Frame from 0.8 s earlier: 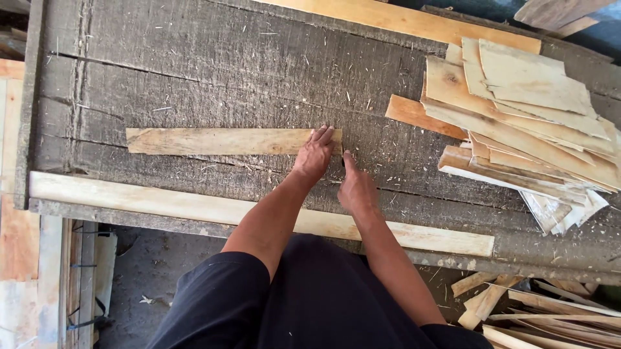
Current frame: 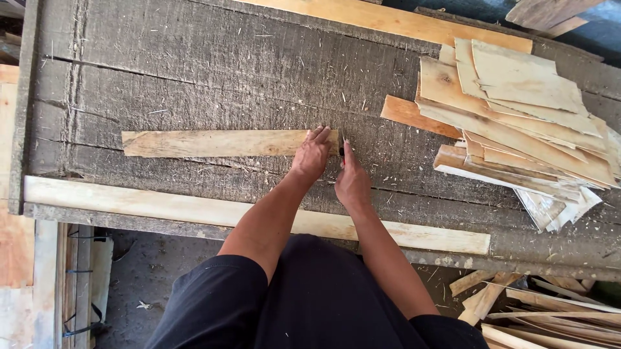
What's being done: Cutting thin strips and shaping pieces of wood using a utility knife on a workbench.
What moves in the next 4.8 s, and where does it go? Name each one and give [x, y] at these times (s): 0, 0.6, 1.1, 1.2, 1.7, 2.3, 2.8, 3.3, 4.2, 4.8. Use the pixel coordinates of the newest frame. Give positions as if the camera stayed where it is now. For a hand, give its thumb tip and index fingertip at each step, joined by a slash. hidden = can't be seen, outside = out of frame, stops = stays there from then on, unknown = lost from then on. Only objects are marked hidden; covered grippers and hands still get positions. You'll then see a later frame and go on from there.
red utility knife: [342, 151] [340, 150] [342, 152] [341, 157] [341, 168] [340, 151] [338, 147] [340, 163] [340, 152] [339, 147]
right hand: [345, 172]/[350, 141] [343, 170]/[347, 138] [349, 165]/[345, 141] [347, 171]/[344, 148] [346, 188]/[345, 160] [345, 169]/[347, 138] [343, 167]/[345, 136] [345, 180]/[343, 151] [342, 167]/[348, 140] [343, 167]/[347, 135]

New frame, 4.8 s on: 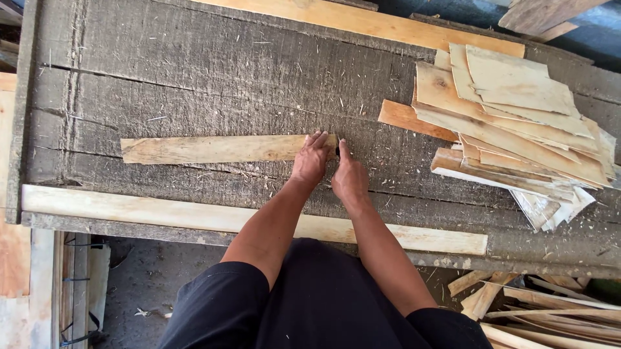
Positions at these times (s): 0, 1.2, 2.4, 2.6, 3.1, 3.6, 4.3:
long thin wood veneer strip: [229, 149] [227, 148] [238, 160] [241, 166] [240, 173] [237, 152] [236, 142]
red utility knife: [338, 151] [338, 151] [368, 160] [360, 160] [352, 167] [366, 167] [348, 165]
left hand: [322, 153]/[330, 146] [322, 152]/[329, 146] [332, 179]/[330, 151] [333, 193]/[333, 165] [334, 205]/[334, 176] [327, 159]/[334, 156] [328, 146]/[328, 148]
right hand: [342, 171]/[345, 139] [345, 169]/[344, 141] [354, 167]/[352, 165] [352, 166]/[351, 167] [354, 172]/[354, 176] [365, 183]/[376, 157] [347, 185]/[358, 157]

